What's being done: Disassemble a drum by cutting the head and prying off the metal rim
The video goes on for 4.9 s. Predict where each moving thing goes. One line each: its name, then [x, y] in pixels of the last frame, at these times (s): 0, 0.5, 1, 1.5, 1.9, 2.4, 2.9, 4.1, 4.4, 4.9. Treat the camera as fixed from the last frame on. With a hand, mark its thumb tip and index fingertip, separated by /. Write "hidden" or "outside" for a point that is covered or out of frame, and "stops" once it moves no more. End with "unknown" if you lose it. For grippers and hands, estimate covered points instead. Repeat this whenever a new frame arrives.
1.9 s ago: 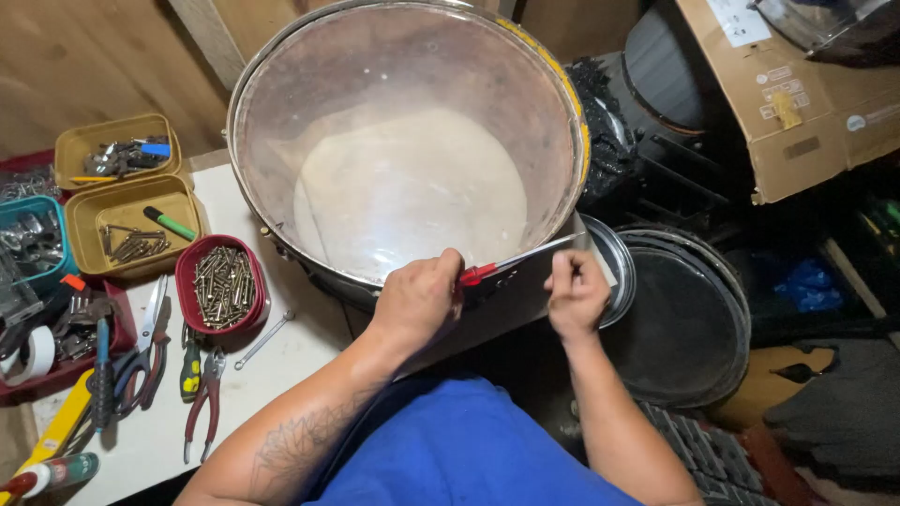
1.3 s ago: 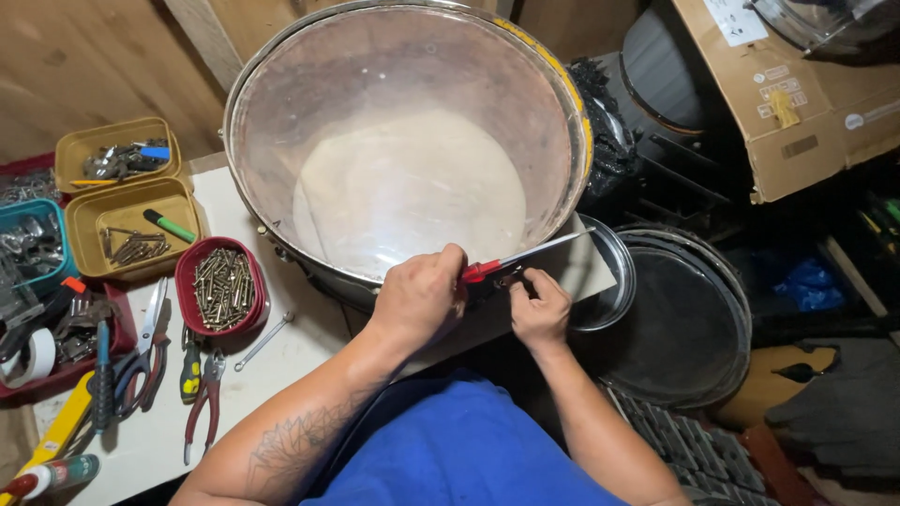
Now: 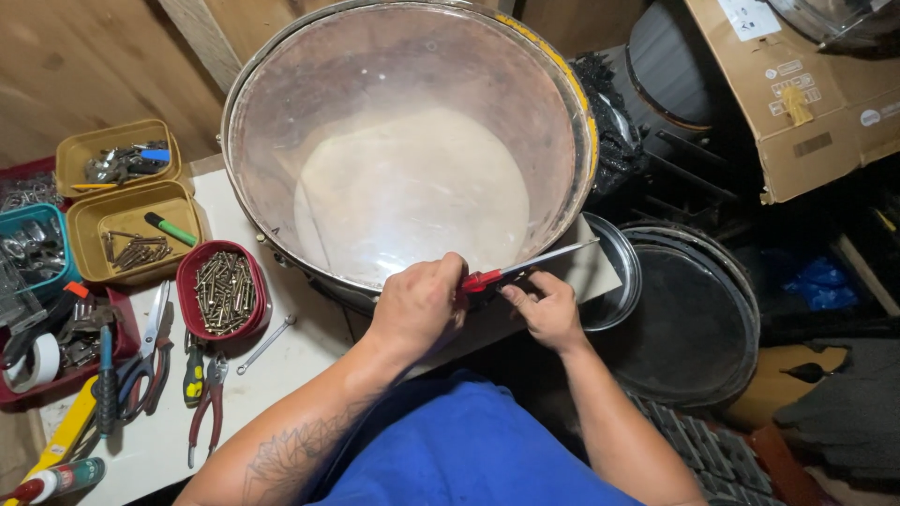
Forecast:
red-handled screwdriver: [495, 275] [499, 272] [495, 274] [498, 275] [501, 264] [500, 270] [495, 274] [280, 321] stops
left hand: [458, 291]/[455, 284] [460, 292]/[455, 283] [455, 293]/[453, 284] [460, 290]/[456, 286] [463, 279]/[456, 276] [464, 284]/[454, 280] [459, 279]/[451, 280] [305, 340]/[286, 330] [403, 294]/[413, 310] [431, 277]/[415, 279]
right hand: [509, 286]/[520, 295] [513, 280]/[524, 294] [509, 282]/[521, 295] [514, 289]/[516, 291] [517, 278]/[549, 247] [504, 270]/[526, 257] [501, 269]/[517, 264] [497, 283]/[516, 260] [498, 281]/[512, 251] [512, 290]/[526, 276]

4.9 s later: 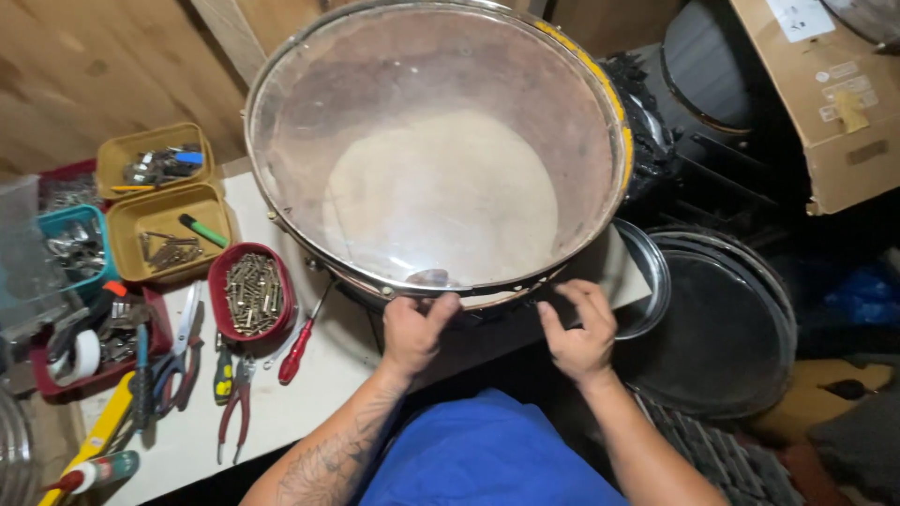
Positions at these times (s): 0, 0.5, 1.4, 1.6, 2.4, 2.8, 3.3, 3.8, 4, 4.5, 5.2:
left hand: [460, 290]/[443, 289] [458, 289]/[451, 301] [448, 280]/[459, 302] [456, 280]/[464, 303] [447, 276]/[455, 298] stops
right hand: [541, 302]/[557, 289] [533, 300]/[540, 302] [531, 291]/[537, 295] [530, 289]/[538, 292] [528, 295]/[534, 295] [517, 293]/[520, 305] [529, 293]/[528, 296] [534, 290]/[538, 286] [538, 290]/[540, 288] [532, 289]/[535, 287] [579, 283]/[588, 278]

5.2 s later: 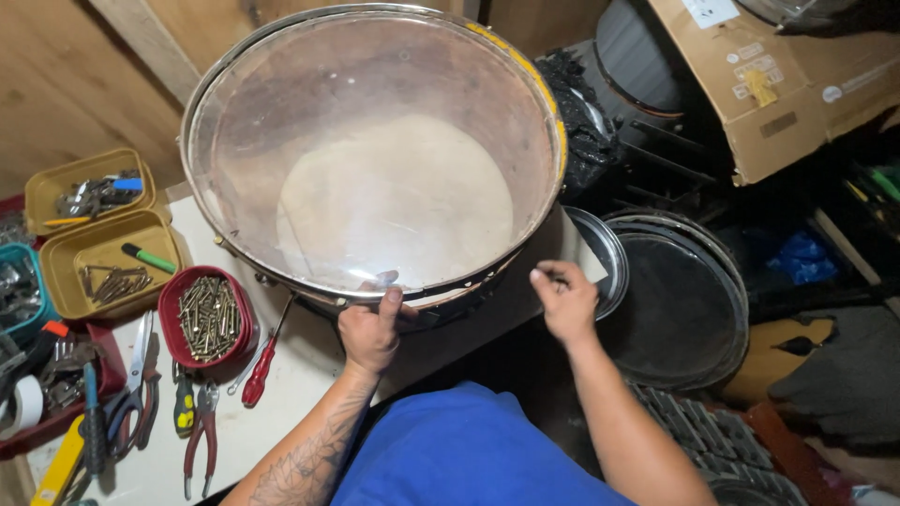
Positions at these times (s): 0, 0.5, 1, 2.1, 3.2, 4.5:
left hand: [399, 278]/[412, 298] [400, 276]/[414, 296] [407, 277]/[409, 295] [405, 284]/[415, 303] [388, 276]/[413, 300] [413, 298]/[427, 330]
right hand: [535, 272]/[542, 266] [548, 227]/[546, 228] [533, 245]/[529, 250] [487, 308]/[503, 275] [504, 234]/[514, 258] [519, 263]/[532, 267]

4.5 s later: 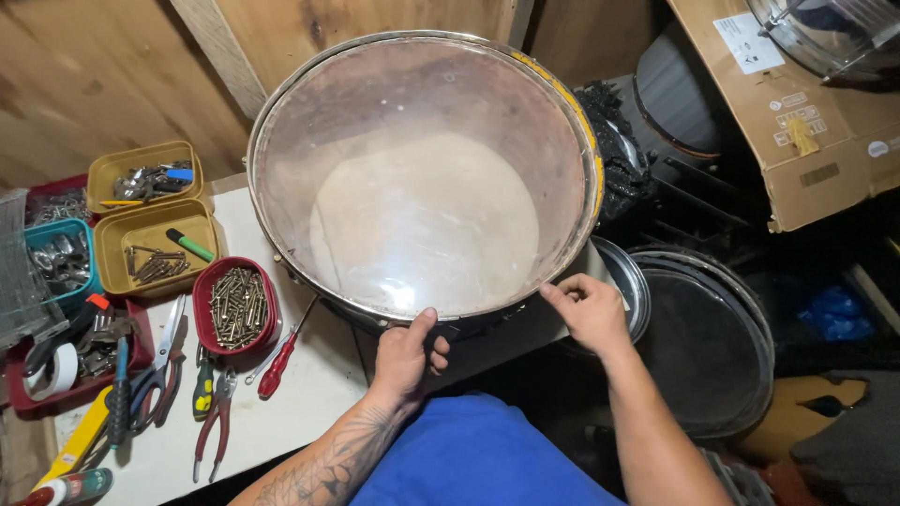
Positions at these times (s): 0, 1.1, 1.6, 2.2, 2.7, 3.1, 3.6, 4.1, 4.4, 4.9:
left hand: [437, 310]/[447, 343] [444, 344]/[441, 356] [252, 183]/[241, 209] [256, 192]/[255, 211] [253, 186]/[253, 208] [257, 191]/[254, 212] [264, 202]/[261, 218] [338, 313]/[314, 305] [340, 308]/[314, 301] [247, 160]/[247, 179]
right hand: [543, 286]/[556, 292] [522, 311]/[516, 289] [590, 156]/[607, 169] [588, 160]/[588, 164] [590, 158]/[598, 160] [591, 156]/[598, 160] [596, 154]/[600, 158] [584, 168]/[595, 152] [592, 183]/[605, 162] [550, 297]/[575, 280]

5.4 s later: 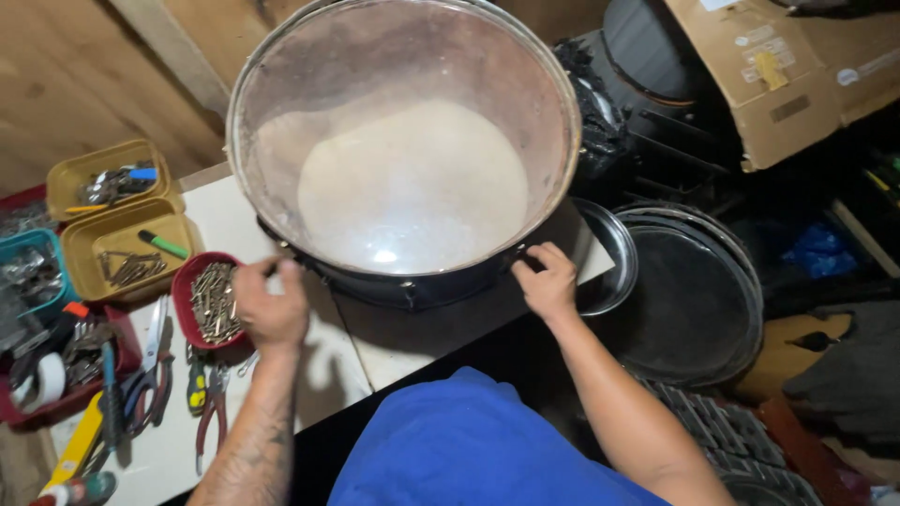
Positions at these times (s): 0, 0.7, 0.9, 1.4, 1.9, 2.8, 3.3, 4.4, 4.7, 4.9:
left hand: [287, 261]/[279, 261] [370, 260]/[313, 269] [363, 269]/[307, 266] [288, 220]/[261, 193] [275, 223]/[265, 224] [385, 234]/[364, 218] [488, 273]/[475, 274] [478, 269]/[475, 269] stops
right hand: [516, 260]/[522, 251] [577, 192]/[581, 178] [577, 178]/[581, 156] [533, 247]/[545, 230] [530, 261]/[531, 258] [534, 260]/[534, 262] [533, 263]/[536, 261] [531, 263]/[537, 258] [528, 261]/[535, 259] [522, 256]/[531, 256]

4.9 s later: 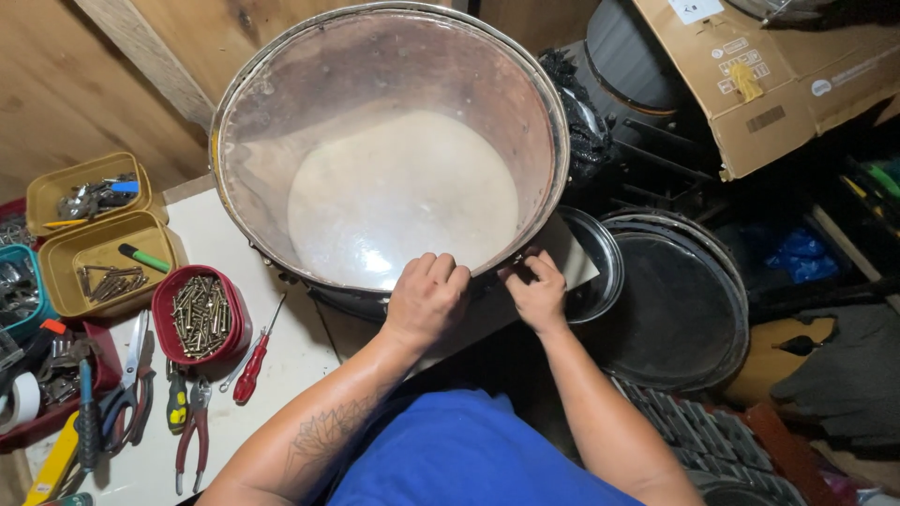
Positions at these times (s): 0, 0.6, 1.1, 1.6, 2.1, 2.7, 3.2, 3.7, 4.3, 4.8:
drum with clear head and metal rim: [390, 152] [388, 154] [392, 156] [401, 155] [400, 155] [400, 169] [401, 182] [404, 181] [400, 182] [396, 182]
left hand: [462, 281]/[456, 283] [455, 281]/[450, 285] [456, 290]/[450, 290] [240, 213]/[228, 226] [240, 216]/[235, 232] [226, 217]/[222, 226] [222, 221]/[217, 230] [220, 221]/[220, 228] [220, 220]/[219, 227] [212, 200]/[203, 207]
right hand: [505, 269]/[514, 268] [570, 156]/[578, 165] [561, 149]/[573, 162] [555, 158]/[572, 163] [557, 159]/[568, 172] [557, 190]/[567, 196] [554, 188]/[573, 199] [564, 180]/[581, 194] [560, 179]/[576, 196] [531, 107]/[546, 105]

